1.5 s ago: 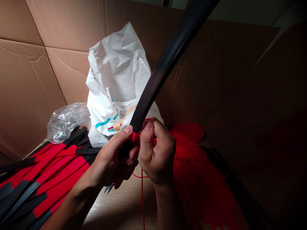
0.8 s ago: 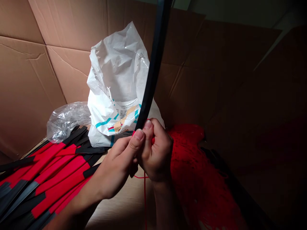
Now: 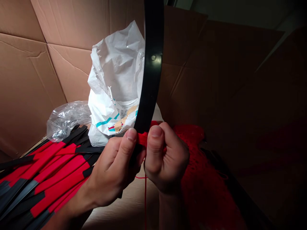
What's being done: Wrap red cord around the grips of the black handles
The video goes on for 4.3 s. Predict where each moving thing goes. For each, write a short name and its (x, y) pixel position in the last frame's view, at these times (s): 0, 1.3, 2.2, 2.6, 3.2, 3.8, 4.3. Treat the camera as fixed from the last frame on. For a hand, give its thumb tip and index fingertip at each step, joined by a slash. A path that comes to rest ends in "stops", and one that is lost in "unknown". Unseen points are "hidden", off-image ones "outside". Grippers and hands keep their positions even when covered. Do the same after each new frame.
curved black handle: (148, 102) (154, 111) (160, 102) (158, 101) (159, 100) (158, 111) (158, 107)
red cord: (143, 139) (143, 132) (143, 138) (145, 134) (149, 137) (149, 144) (145, 134)
left hand: (135, 126)/(135, 163) (148, 133)/(146, 152) (136, 128)/(136, 170) (142, 130)/(142, 162) (142, 133)/(140, 167) (137, 131)/(136, 182) (146, 139)/(149, 152)
right hand: (148, 130)/(153, 150) (146, 126)/(153, 145) (153, 130)/(137, 132) (147, 126)/(146, 138) (155, 130)/(163, 151) (162, 128)/(144, 130) (151, 126)/(154, 143)

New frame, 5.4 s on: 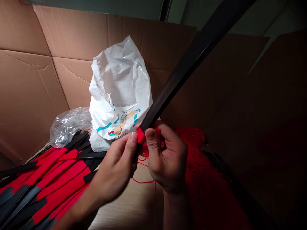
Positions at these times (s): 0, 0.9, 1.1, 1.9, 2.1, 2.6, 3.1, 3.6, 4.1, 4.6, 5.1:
curved black handle: (158, 107) (145, 104) (143, 107) (142, 118) (148, 114) (156, 109) (157, 113) (160, 110) (168, 128) (179, 120) (158, 122)
red cord: (141, 135) (137, 140) (138, 143) (140, 147) (143, 146) (140, 138) (141, 143) (142, 139) (157, 166) (161, 157) (155, 151)
left hand: (142, 135)/(143, 156) (133, 132)/(130, 163) (131, 127)/(130, 162) (130, 130)/(124, 178) (135, 130)/(137, 189) (138, 141)/(134, 166) (131, 132)/(131, 175) (143, 142)/(141, 158) (143, 149)/(143, 203) (148, 153)/(146, 187) (151, 150)/(143, 179)
right hand: (145, 132)/(139, 134) (140, 135)/(150, 153) (141, 135)/(151, 153) (146, 133)/(139, 142) (149, 132)/(140, 139) (149, 130)/(144, 142) (150, 134)/(145, 146) (148, 132)/(141, 138) (172, 153)/(152, 151) (172, 146)/(161, 152) (167, 140)/(164, 155)

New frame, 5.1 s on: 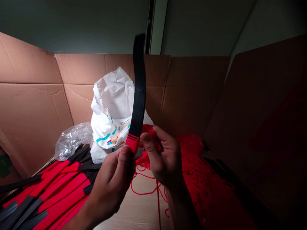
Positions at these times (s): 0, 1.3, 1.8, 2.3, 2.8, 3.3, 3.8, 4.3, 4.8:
curved black handle: (136, 123) (137, 127) (149, 123) (152, 129) (143, 132) (143, 129) (146, 129) (147, 134) (155, 131)
red cord: (133, 143) (131, 148) (135, 142) (139, 147) (135, 153) (134, 146) (136, 155) (138, 152) (138, 156)
left hand: (132, 143)/(129, 170) (125, 145)/(126, 175) (135, 145)/(135, 167) (136, 145)/(137, 161) (129, 142)/(129, 177) (132, 145)/(134, 168) (141, 153)/(132, 177) (134, 146)/(132, 169) (132, 145)/(130, 170)
right hand: (140, 134)/(142, 147) (151, 130)/(140, 141) (149, 129)/(143, 145) (151, 128)/(145, 141) (152, 126)/(145, 143) (143, 130)/(147, 151) (134, 135)/(148, 156) (125, 146)/(146, 156) (132, 141)/(151, 158)

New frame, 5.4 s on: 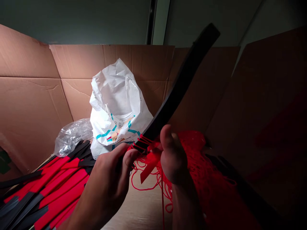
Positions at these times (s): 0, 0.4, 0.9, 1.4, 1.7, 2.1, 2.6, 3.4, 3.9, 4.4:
curved black handle: (153, 131) (157, 130) (164, 128) (161, 133) (168, 132) (175, 131) (161, 128) (144, 123) (152, 125) (156, 128)
red cord: (141, 145) (146, 151) (143, 149) (144, 145) (150, 149) (152, 164) (143, 155) (135, 146) (144, 149) (141, 149)
left hand: (136, 150)/(134, 168) (141, 153)/(133, 181) (144, 155)/(141, 171) (140, 153)/(134, 163) (144, 152)/(140, 183) (146, 157)/(137, 194) (148, 160)/(145, 177) (143, 149)/(135, 168) (137, 147)/(135, 176) (146, 151)/(143, 171)
right hand: (161, 125)/(162, 150) (147, 131)/(156, 155) (149, 128)/(156, 153) (162, 126)/(162, 150) (161, 130)/(157, 151) (160, 137)/(157, 153) (140, 141)/(152, 155) (140, 136)/(140, 158) (152, 129)/(155, 156) (143, 130)/(155, 153)

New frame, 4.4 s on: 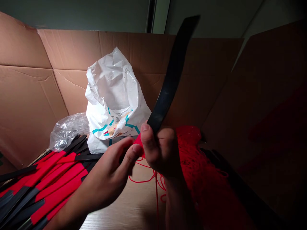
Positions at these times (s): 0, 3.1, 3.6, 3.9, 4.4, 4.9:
curved black handle: (155, 121) (158, 121) (150, 122) (156, 129) (155, 127) (148, 123)
red cord: (140, 143) (138, 142) (145, 142) (147, 151) (143, 143) (137, 142)
left hand: (145, 145)/(141, 166) (140, 147)/(139, 153) (141, 140)/(141, 172) (141, 147)/(138, 188) (145, 159)/(146, 169) (141, 157)/(141, 163)
right hand: (142, 123)/(154, 147) (138, 125)/(148, 149) (147, 124)/(149, 145) (159, 128)/(141, 143) (151, 130)/(140, 134) (138, 132)/(132, 137)

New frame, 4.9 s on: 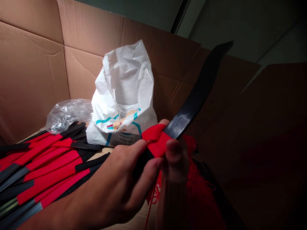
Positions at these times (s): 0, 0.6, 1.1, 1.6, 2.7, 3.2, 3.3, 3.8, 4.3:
curved black handle: (174, 129) (179, 131) (175, 127) (164, 126) (167, 124) (167, 119) (168, 119) (175, 121) (170, 122)
red cord: (159, 146) (166, 146) (162, 142) hidden (152, 141) (154, 139) (154, 139) (156, 137) (151, 136)
left hand: (158, 162)/(157, 167) (158, 151)/(155, 146) (156, 144)/(154, 159) (154, 140)/(147, 168) (155, 152)/(149, 149) (151, 134)/(147, 157) (150, 135)/(145, 159) (161, 140)/(148, 162) (154, 137)/(147, 156)
right hand: (165, 137)/(152, 139) (186, 144)/(157, 137) (175, 142)/(155, 132) unknown

